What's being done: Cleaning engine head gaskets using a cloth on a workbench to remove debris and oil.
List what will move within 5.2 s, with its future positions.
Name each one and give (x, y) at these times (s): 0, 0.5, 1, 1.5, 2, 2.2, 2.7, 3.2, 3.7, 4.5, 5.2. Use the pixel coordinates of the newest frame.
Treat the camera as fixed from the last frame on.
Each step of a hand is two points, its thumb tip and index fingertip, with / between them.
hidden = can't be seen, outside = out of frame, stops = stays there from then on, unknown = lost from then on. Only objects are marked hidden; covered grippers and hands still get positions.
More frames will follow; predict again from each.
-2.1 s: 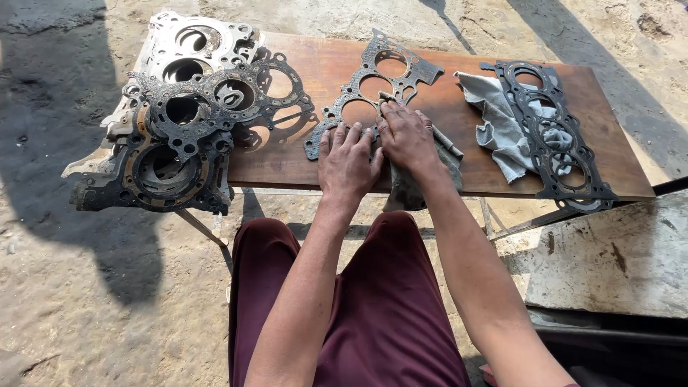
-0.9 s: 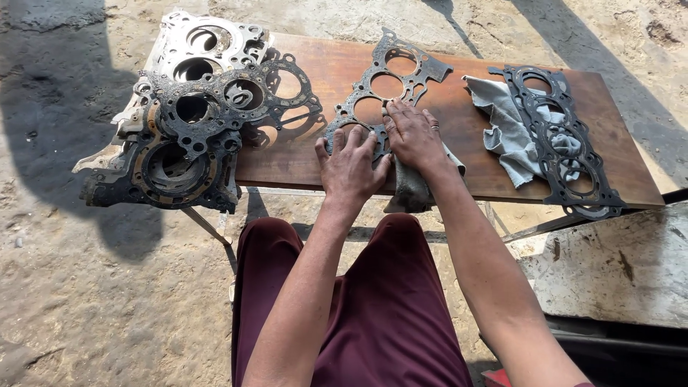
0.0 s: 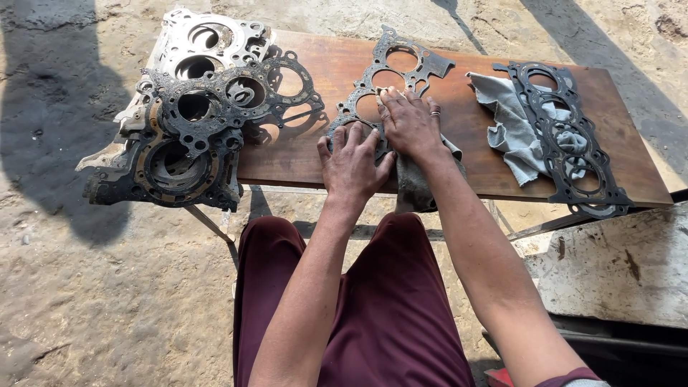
speckled grey four-hole head gasket: (382, 94) (383, 93) (381, 91) (378, 93) (378, 93) (377, 95) (368, 86) (370, 89) (357, 85) stops
left hand: (393, 156)/(377, 134) (393, 154)/(377, 133) (396, 159)/(379, 134) (400, 173)/(382, 136) (397, 168)/(383, 134) (394, 172)/(384, 136) (394, 166)/(380, 133) (398, 163)/(374, 128) (386, 157)/(375, 128) (388, 158)/(383, 133) (388, 158)/(383, 149)
right hand: (377, 107)/(382, 95) (386, 114)/(391, 102) (378, 110)/(388, 96) (376, 110)/(390, 97) (379, 111)/(391, 99) (379, 122)/(393, 109) (372, 105)/(388, 96) (383, 119)/(388, 105) (377, 116)/(379, 103) (379, 113)/(380, 100) (384, 119)/(384, 105)

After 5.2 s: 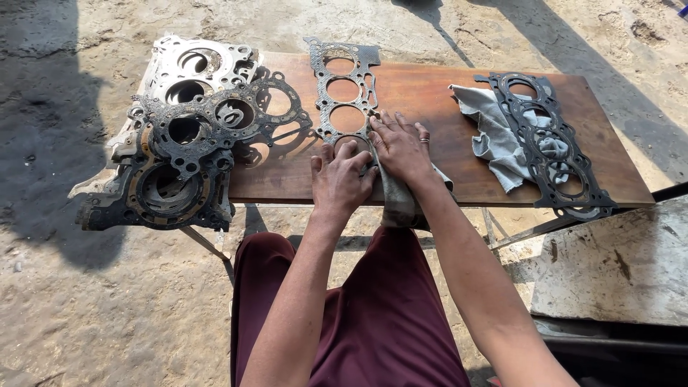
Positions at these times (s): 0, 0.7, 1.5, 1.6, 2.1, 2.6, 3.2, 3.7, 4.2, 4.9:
left hand: (376, 172)/(370, 163) (376, 171)/(369, 164) (376, 172)/(369, 164) (376, 172)/(370, 163) (375, 172)/(368, 166) (376, 174)/(367, 170) (373, 174)/(365, 168) (373, 172)/(354, 162) (373, 171)/(354, 159) (369, 172)/(345, 153)
right hand: (371, 134)/(370, 120) (373, 134)/(378, 128) (376, 141)/(381, 138) (377, 137)/(381, 134) (368, 123)/(373, 119) (368, 144)/(371, 137) (363, 136)/(361, 132) (367, 138)/(366, 136) (359, 134)/(358, 131) (346, 134)/(349, 132)

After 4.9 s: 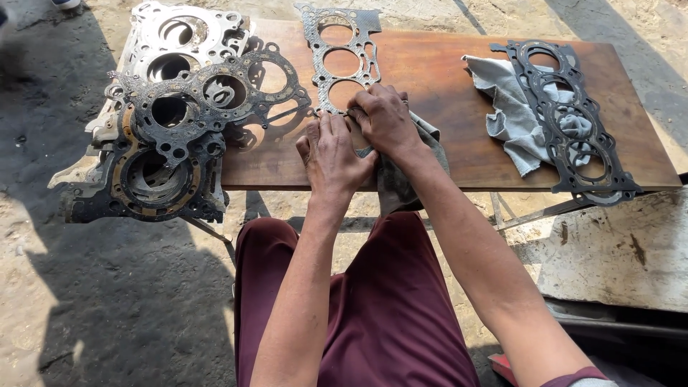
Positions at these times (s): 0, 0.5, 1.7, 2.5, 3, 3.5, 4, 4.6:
dirty dark grey rag: (407, 161) (406, 162) (404, 158) (405, 157) (407, 158) (409, 159) (419, 166) (426, 172)
left hand: (374, 155)/(347, 134) (378, 152)/(345, 136) (370, 150)/(336, 131) (369, 148)/(338, 135) (380, 149)/(344, 147) (342, 130)/(335, 115) (332, 137)/(333, 110) (331, 137)/(334, 110)
right hand: (349, 112)/(352, 110) (359, 112)/(362, 110) (345, 117)/(348, 113) (344, 114)/(347, 111) (351, 111)/(353, 107) (357, 114)/(355, 107) (382, 129)/(380, 124) (386, 148)/(387, 141)

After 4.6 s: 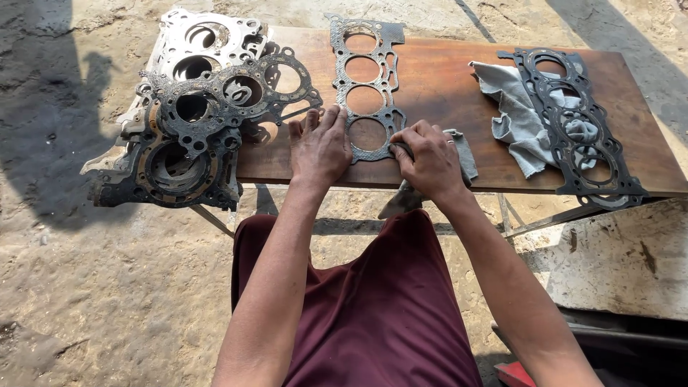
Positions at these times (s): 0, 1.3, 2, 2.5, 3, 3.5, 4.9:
right hand: (393, 148)/(393, 142) (395, 152)/(396, 148) (386, 135)/(387, 130) (393, 148)/(392, 146) (388, 120)/(386, 117) (388, 130)/(387, 128) (372, 150)/(371, 148)

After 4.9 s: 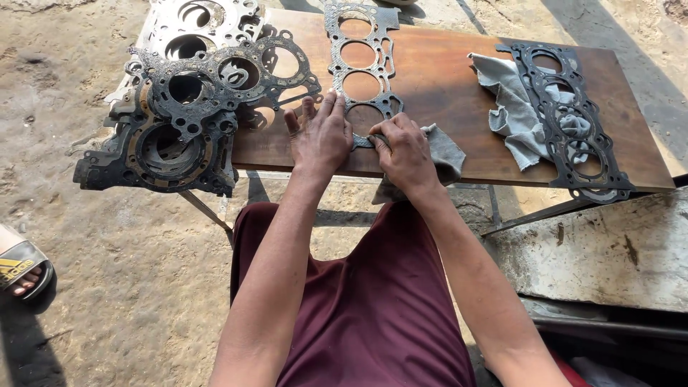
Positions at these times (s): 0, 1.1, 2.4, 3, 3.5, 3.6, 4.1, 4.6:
dirty dark grey rag: (421, 161) (423, 165) (410, 168) (410, 172) (406, 173) (404, 174) (396, 174) (389, 177)
right hand: (371, 137)/(370, 134) (388, 137)/(387, 133) (355, 142)/(353, 138) (380, 140)/(379, 135) (365, 144)/(361, 139) (378, 145)/(374, 139) (353, 144)/(346, 133) (361, 148)/(351, 140)

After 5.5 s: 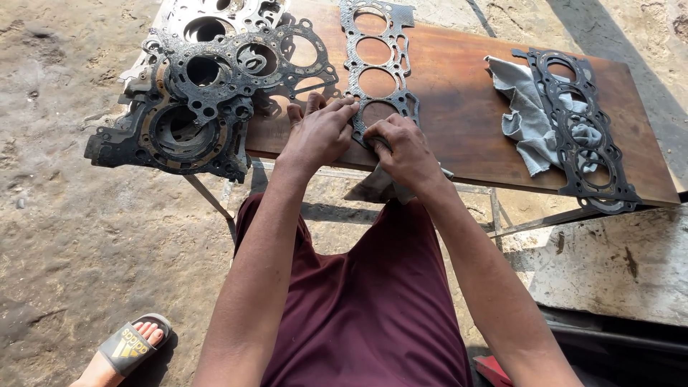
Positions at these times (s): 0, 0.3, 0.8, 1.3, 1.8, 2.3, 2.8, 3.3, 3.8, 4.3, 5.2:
left hand: (348, 127)/(360, 108) (352, 124)/(360, 109) (350, 116)/(358, 111) (348, 122)/(359, 110) (348, 119)/(361, 108) (346, 118)/(362, 109) (347, 118)/(361, 113) (351, 124)/(355, 118) (376, 174)/(375, 146) (375, 173)/(375, 144) (374, 163)/(374, 145)
right hand: (372, 142)/(364, 136) (371, 143)/(362, 137) (369, 148)/(359, 139) (359, 140)/(350, 132) (369, 144)/(363, 137) (370, 143)/(362, 136) (367, 143)/(360, 136) (376, 139)/(370, 131) (366, 125)/(364, 117) (361, 123)/(358, 117) (355, 112)/(353, 106)

